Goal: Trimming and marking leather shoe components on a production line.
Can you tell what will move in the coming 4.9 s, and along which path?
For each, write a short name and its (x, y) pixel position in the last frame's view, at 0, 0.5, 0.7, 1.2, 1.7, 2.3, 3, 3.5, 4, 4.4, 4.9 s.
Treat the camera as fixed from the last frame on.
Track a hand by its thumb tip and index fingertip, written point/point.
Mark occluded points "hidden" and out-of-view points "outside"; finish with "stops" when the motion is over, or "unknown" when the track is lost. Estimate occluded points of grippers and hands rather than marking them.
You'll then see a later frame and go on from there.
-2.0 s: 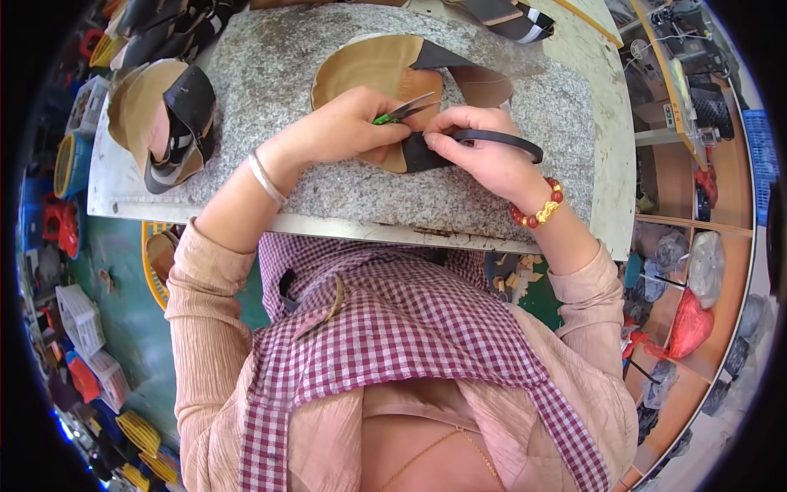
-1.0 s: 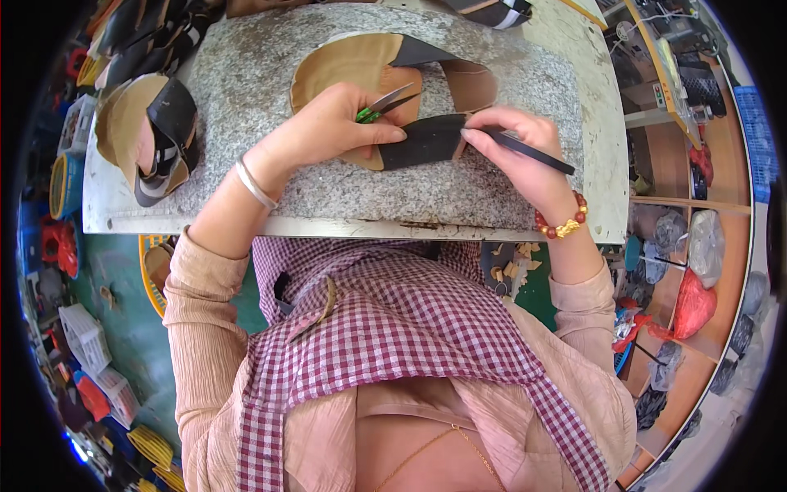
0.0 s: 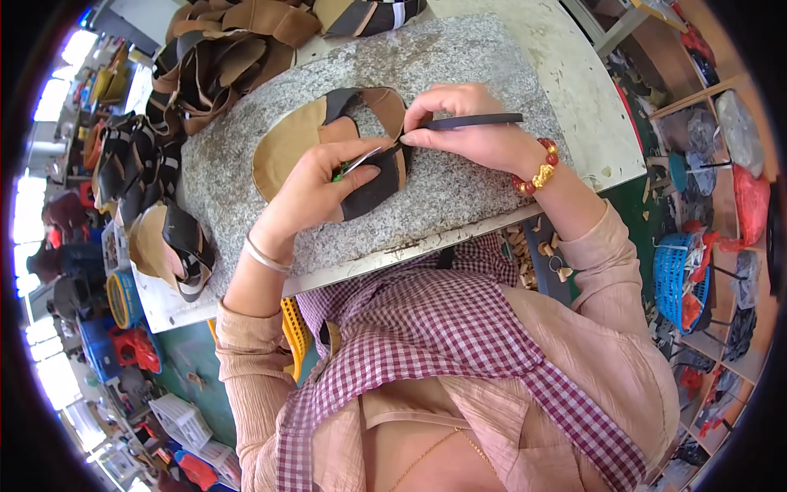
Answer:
green-handled thread snips: (358, 162) (363, 139) (356, 148) (349, 162) (342, 175) (361, 179) (380, 196) (364, 196) (386, 170) (394, 171) (350, 100)
roll of narrow black tape: (473, 121) (500, 108) (482, 117) (589, 42) (476, 206) (473, 208) (482, 190) (491, 171) (490, 179) (490, 183) (494, 172)
tan and black leather shoe upper: (330, 141) (336, 147) (344, 161) (357, 49) (402, 129) (409, 126) (402, 137) (388, 156) (380, 155) (386, 161) (379, 164)
left hand: (372, 177)/(380, 161) (383, 160)/(390, 144) (388, 164)/(389, 155) (380, 24)/(381, 11) (347, 195)/(364, 180) (366, 197)/(373, 189) (371, 207)/(377, 191) (383, 216)/(387, 212) (388, 185)/(388, 177) (368, 180)/(383, 160) (361, 118)/(345, 96)
right hand: (413, 143)/(413, 135) (431, 129)/(425, 119) (423, 134)/(416, 124) (511, 14)/outside (414, 203)/(408, 196) (414, 189)/(414, 181) (424, 188)/(426, 183) (435, 174)/(436, 169) (432, 179)/(431, 174) (436, 181)/(432, 176) (444, 173)/(443, 166)

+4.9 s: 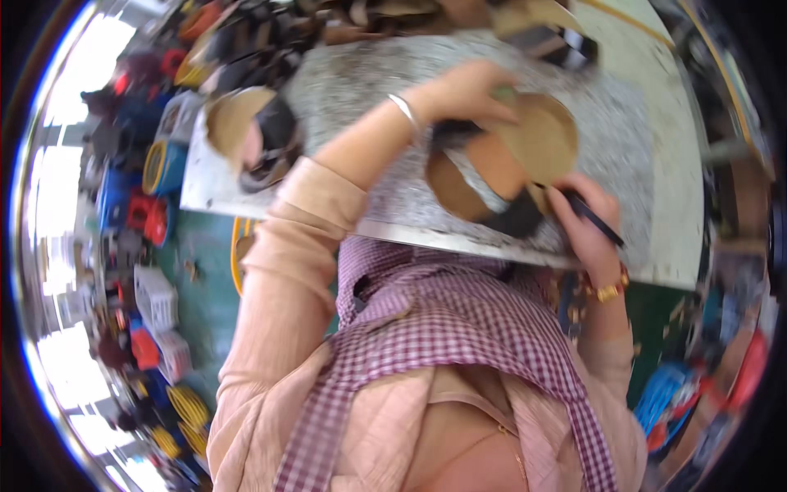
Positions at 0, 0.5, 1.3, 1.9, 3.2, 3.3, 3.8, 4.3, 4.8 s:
green-handled thread snips: (504, 93) (207, 161) (198, 211) (217, 167) (415, 107) (413, 106) (415, 108) (427, 127) (444, 125)
roll of narrow black tape: (594, 219) (599, 194) (606, 71) hidden (502, 131) (502, 135) (503, 140) (536, 165) (528, 166)
tan and black leather shoe upper: (504, 160) (241, 141) (238, 154) stops
tan and black leather shoe upper: (544, 32) (544, 32) (539, 27) hidden (429, 110) stops
left hand: (507, 114)/(499, 87) (227, 147)/(220, 154) (208, 199)/(207, 197) (232, 147)/(233, 134) (423, 135)/(431, 129) (421, 128)/(434, 124) (426, 133)/(438, 124) (428, 147)/(440, 144) (440, 147)/(452, 130)
right hand: (554, 198)/(556, 192) (558, 178)/(559, 171) (573, 49)/(575, 39) outside (441, 148)/(441, 148) (444, 144)/(445, 144) (446, 143)/(449, 143) (484, 145)/(487, 144) (475, 137)/(480, 137)

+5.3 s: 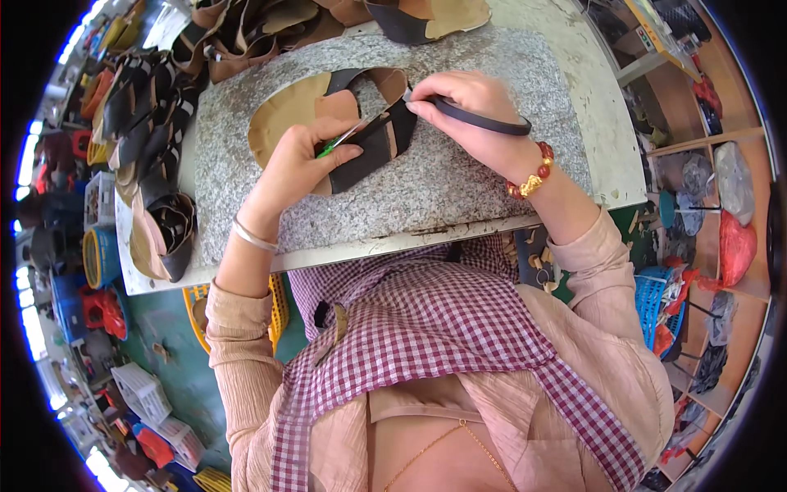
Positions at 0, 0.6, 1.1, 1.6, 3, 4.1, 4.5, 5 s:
green-handled thread snips: (341, 140) (375, 107) (419, 32) (399, 144) (410, 162) (413, 179) (410, 179) (454, 168)
roll of narrow black tape: (481, 118) (491, 103) (550, 82) (495, 195) (506, 209) (533, 186) (524, 198) (528, 206)
tan and black leather shoe upper: (330, 123) (341, 118) (407, 89) (477, 112) (469, 127) (458, 146) (459, 153) (464, 166)
left hand: (356, 155)/(361, 136) (389, 123)/(394, 108) (438, 66)/(442, 55) (396, 162)/(406, 152) (410, 176)/(417, 169) (418, 203)/(434, 188) (410, 198)/(435, 173) (429, 171)/(450, 157)
right hand: (419, 108)/(422, 105) (426, 100)/(425, 93) (467, 55)/(469, 42) (438, 174)/(435, 162) (462, 175)/(460, 166) (477, 181)/(482, 174) (471, 184)/(478, 180) (483, 186)/(487, 185)

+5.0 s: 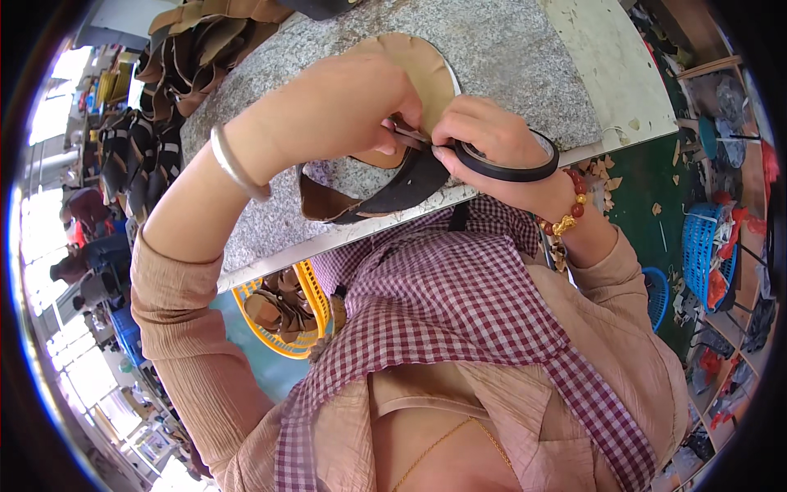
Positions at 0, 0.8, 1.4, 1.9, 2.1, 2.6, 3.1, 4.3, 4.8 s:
green-handled thread snips: (406, 133) (174, 222) (172, 300) (167, 275) (184, 230) (280, 182) (277, 139) (293, 149) (293, 141)
roll of narrow black tape: (507, 159) (520, 108) outside outside (342, 71) (400, 81) (341, 116) (383, 81) (377, 77)
tan and black leather shoe upper: (387, 135) (233, 173) (180, 252) stops
tan and black leather shoe upper: (322, 6) (322, 6) outside (169, 82) (245, 176) (271, 161) (258, 141) (269, 133) (265, 129)
left hand: (375, 146)/(399, 121) (184, 200)/(176, 194) (172, 282)/(168, 274) (172, 248)/(166, 237) (193, 212)/(186, 199) (299, 213)/(294, 188) (296, 143)/(290, 117) (303, 168)/(296, 127) (302, 160)/(303, 139)
right hand: (447, 145)/(445, 144) (464, 111)/(461, 104) outside (187, 67)/(178, 65) (301, 90)/(284, 101) (360, 132)/(340, 115) (306, 164)/(303, 162) (321, 119)/(329, 113) (318, 110)/(323, 107)

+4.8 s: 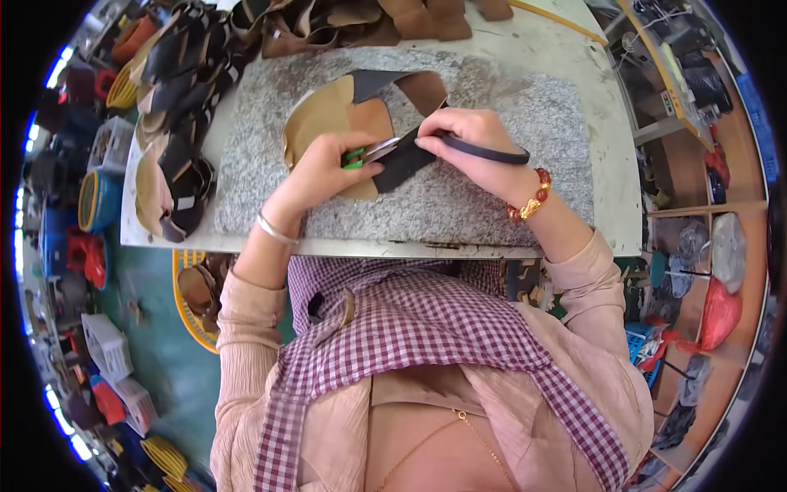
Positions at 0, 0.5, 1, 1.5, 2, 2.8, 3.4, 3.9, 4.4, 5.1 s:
green-handled thread snips: (369, 153) (366, 154) (378, 149) (373, 154) (376, 162) (384, 151) (392, 154) (404, 147) (408, 151) (440, 130)
roll of narrow black tape: (484, 150) (473, 160) (459, 166) (456, 174) (462, 180) (474, 171) (490, 151) (506, 146) (523, 164) (537, 182)
tan and black leather shoe upper: (363, 129) (361, 137) (361, 132) (365, 132) (366, 141) (364, 139) (365, 152) (369, 152) (369, 175) (382, 184)
left hand: (370, 173)/(377, 156) (383, 172)/(391, 153) (389, 164)/(389, 157) (385, 173)/(383, 167) (387, 176)/(385, 168) (397, 172)/(395, 157) (401, 175)/(414, 154) (415, 167)/(427, 148) (416, 182)/(435, 157) (457, 165)/(460, 149)
right hand: (426, 145)/(428, 144) (420, 150)/(426, 149) (413, 150)/(416, 147) (406, 163)/(411, 157) (409, 169)/(413, 161) (422, 162)/(422, 155) (435, 153)/(438, 146) (451, 149)/(453, 139) (453, 156)/(456, 148) (480, 151)/(485, 147)

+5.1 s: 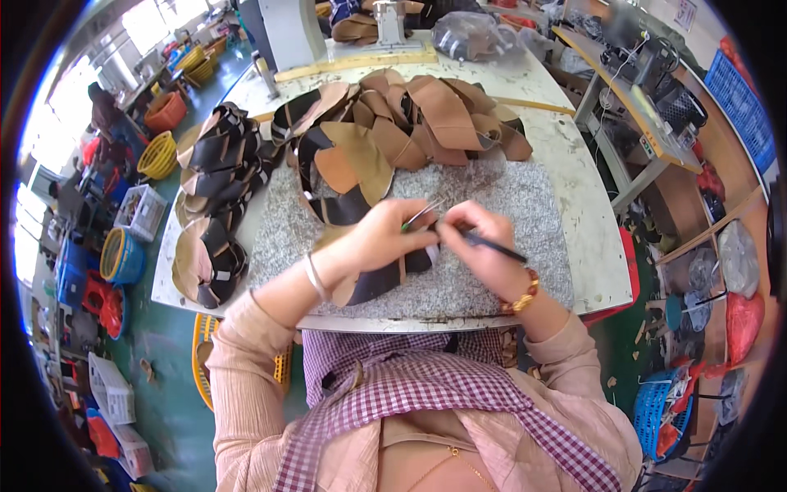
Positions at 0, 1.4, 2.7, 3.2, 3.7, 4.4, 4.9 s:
green-handled thread snips: (417, 218) (407, 250) (425, 260) (415, 261) (421, 253) (416, 209) (163, 274)
roll of narrow black tape: (494, 246) (482, 290) (500, 288) (490, 280) (496, 288) (536, 271) (596, 185)
tan and black leather shoe upper: (375, 261) (444, 227) (436, 243) (426, 248) (424, 251) (429, 263) (202, 260)
left hand: (431, 243)/(434, 230) (388, 265)/(411, 261) (418, 285)/(421, 277) (419, 290)/(423, 281) (419, 265)/(433, 253) (417, 232)/(404, 218) (167, 258)/(164, 259)
right hand: (447, 230)/(449, 226) (443, 281)/(440, 276) (459, 278)/(459, 272) (451, 274)/(452, 270) (460, 278)/(461, 273) (503, 257)/(493, 237) (571, 209)/(568, 198)

